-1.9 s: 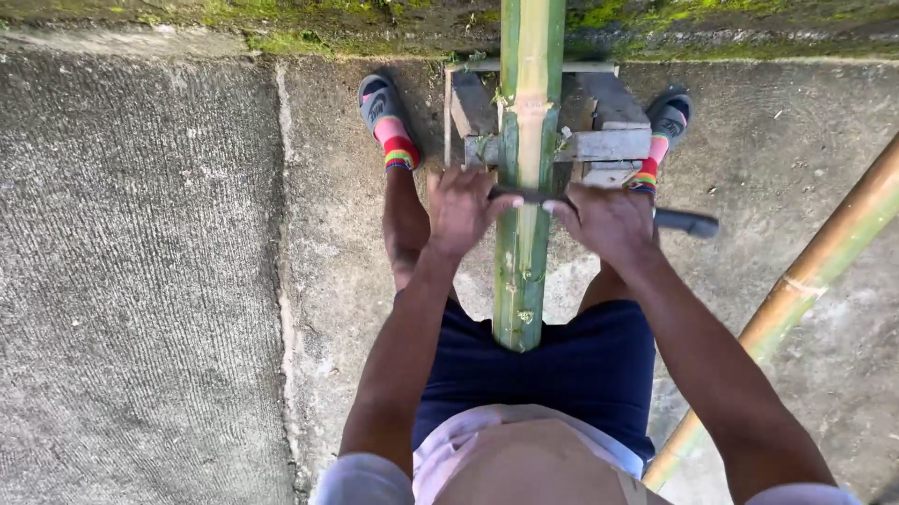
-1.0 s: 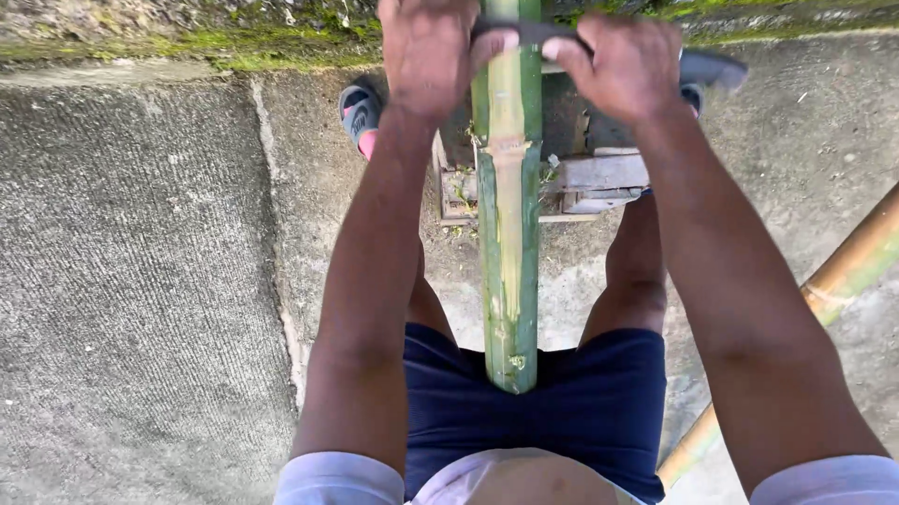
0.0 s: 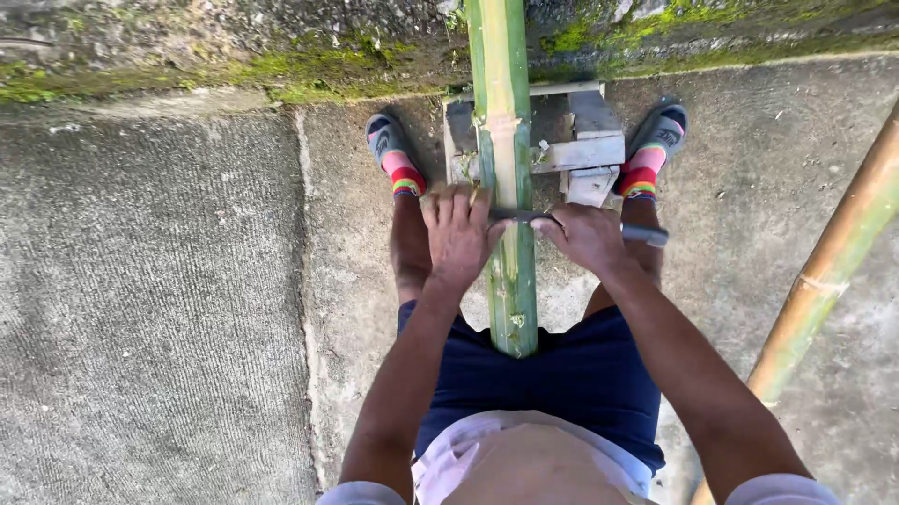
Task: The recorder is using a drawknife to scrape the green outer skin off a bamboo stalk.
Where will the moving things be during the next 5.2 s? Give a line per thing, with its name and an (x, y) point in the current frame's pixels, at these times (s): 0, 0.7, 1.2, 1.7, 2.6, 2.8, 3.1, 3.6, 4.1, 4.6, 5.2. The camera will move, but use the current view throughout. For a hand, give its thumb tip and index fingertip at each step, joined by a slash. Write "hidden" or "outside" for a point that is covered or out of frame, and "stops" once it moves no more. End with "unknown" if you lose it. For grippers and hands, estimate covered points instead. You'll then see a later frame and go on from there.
long dark-handled knife: (537, 217) (540, 29) (509, 31) (539, 24) (545, 238) (555, 230) (552, 184) (555, 130) (556, 93) (556, 126) (556, 92)
green bamboo stalk: (506, 161) (518, 179) (513, 167) (537, 167) stops
left hand: (513, 222)/(484, 195) (551, 128)/(483, 107) (534, 116)/(502, 77) (557, 121)/(519, 86) (488, 239)/(483, 219) (483, 234)/(477, 215) (474, 194)/(466, 188) (477, 125)/(468, 126) (464, 99)/(459, 95) (473, 109)/(474, 104) (467, 97)/(461, 98)
right hand: (534, 222)/(560, 222) (525, 81)/(556, 80) (507, 80)/(534, 61) (531, 77)/(564, 64) (555, 250)/(563, 232) (590, 253)/(595, 217) (607, 198)/(620, 190) (616, 121)/(626, 124) (617, 94)/(631, 87) (620, 111)/(638, 120) (621, 97)/(633, 77)

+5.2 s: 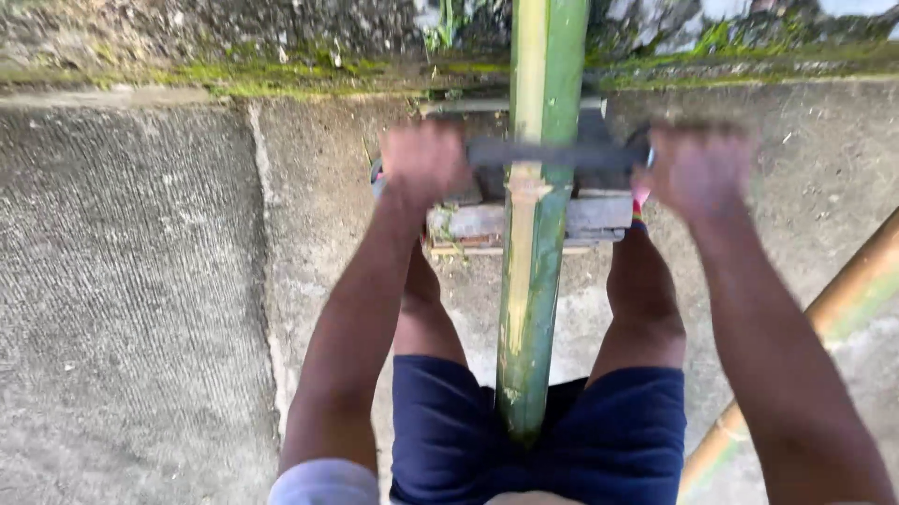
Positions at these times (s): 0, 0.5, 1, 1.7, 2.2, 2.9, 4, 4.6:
long dark-handled knife: (562, 156) (563, 140) (558, 245) (564, 210) (565, 193) (560, 221) hidden (569, 202)
left hand: (457, 156)/(450, 155) (455, 131)/(448, 128) (462, 222)/(458, 227) (464, 203)/(460, 209) (473, 190)/(452, 196) (465, 207)/(462, 206) unknown
right hand: (636, 165)/(651, 144) (638, 148)/(658, 153) (627, 235)/(637, 234) (629, 210)/(647, 220) (635, 190)/(649, 197) (624, 222)/(639, 221) unknown

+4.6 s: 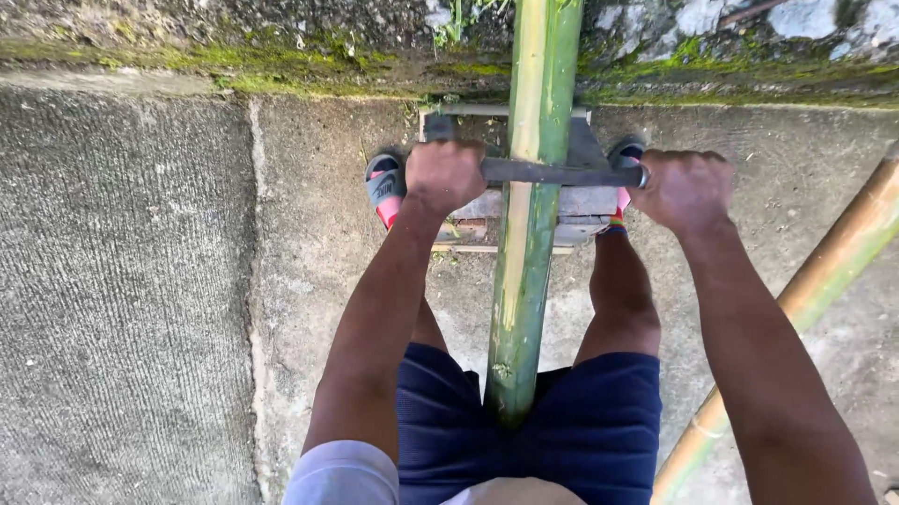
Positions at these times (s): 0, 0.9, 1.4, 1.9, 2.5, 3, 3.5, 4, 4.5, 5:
long dark-handled knife: (566, 175) (568, 180) (575, 96) (571, 130) (566, 168) (582, 14) (564, 35) (557, 160) (562, 52) (557, 43)
left hand: (472, 172)/(474, 168) (475, 162)/(474, 161) (470, 83)/(467, 84) (471, 29)/(469, 29) (472, 153)/(470, 153) (475, 45)/(472, 51) (465, 31)/(458, 46) (463, 145)/(461, 143) (458, 50)/(456, 43) unknown
right hand: (618, 175)/(650, 176) (621, 185)/(652, 190) (637, 116)/(672, 113) (635, 60)/(663, 58) (640, 149)/(668, 170) (651, 42)/(682, 41) unknown

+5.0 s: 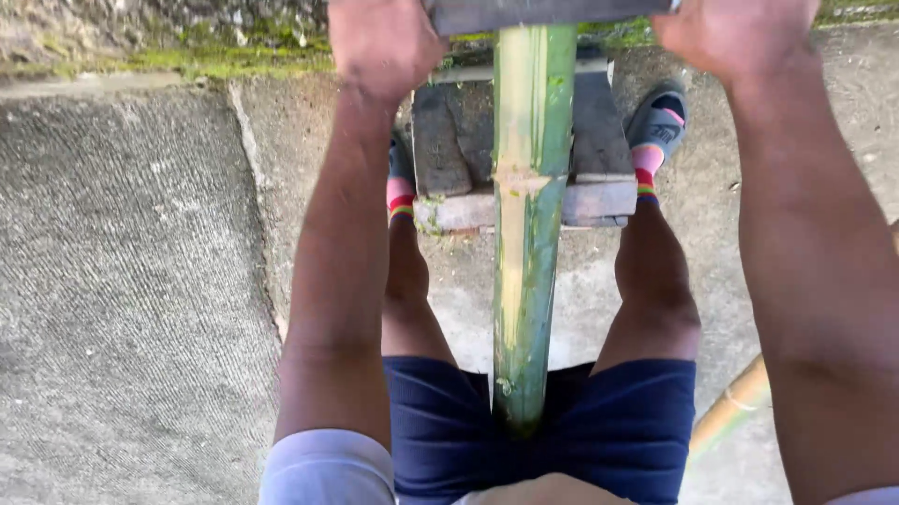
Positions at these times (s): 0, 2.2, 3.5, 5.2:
right hand: (662, 45)/(690, 28) (664, 53)/(691, 24) (662, 81)/(695, 83) (643, 4)/outside

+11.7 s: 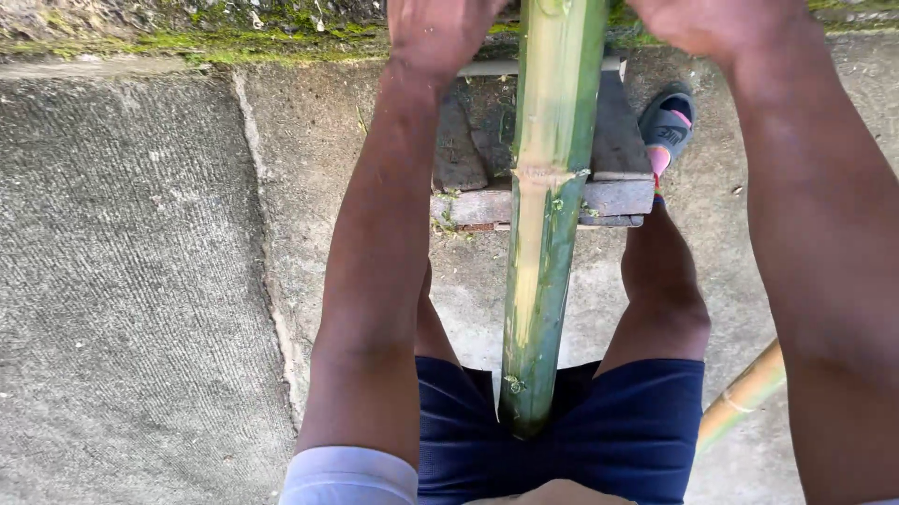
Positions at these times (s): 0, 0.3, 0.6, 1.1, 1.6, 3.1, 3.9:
long dark-handled knife: hidden (582, 15) (582, 121) (581, 139) (580, 156) (574, 190) (575, 196)

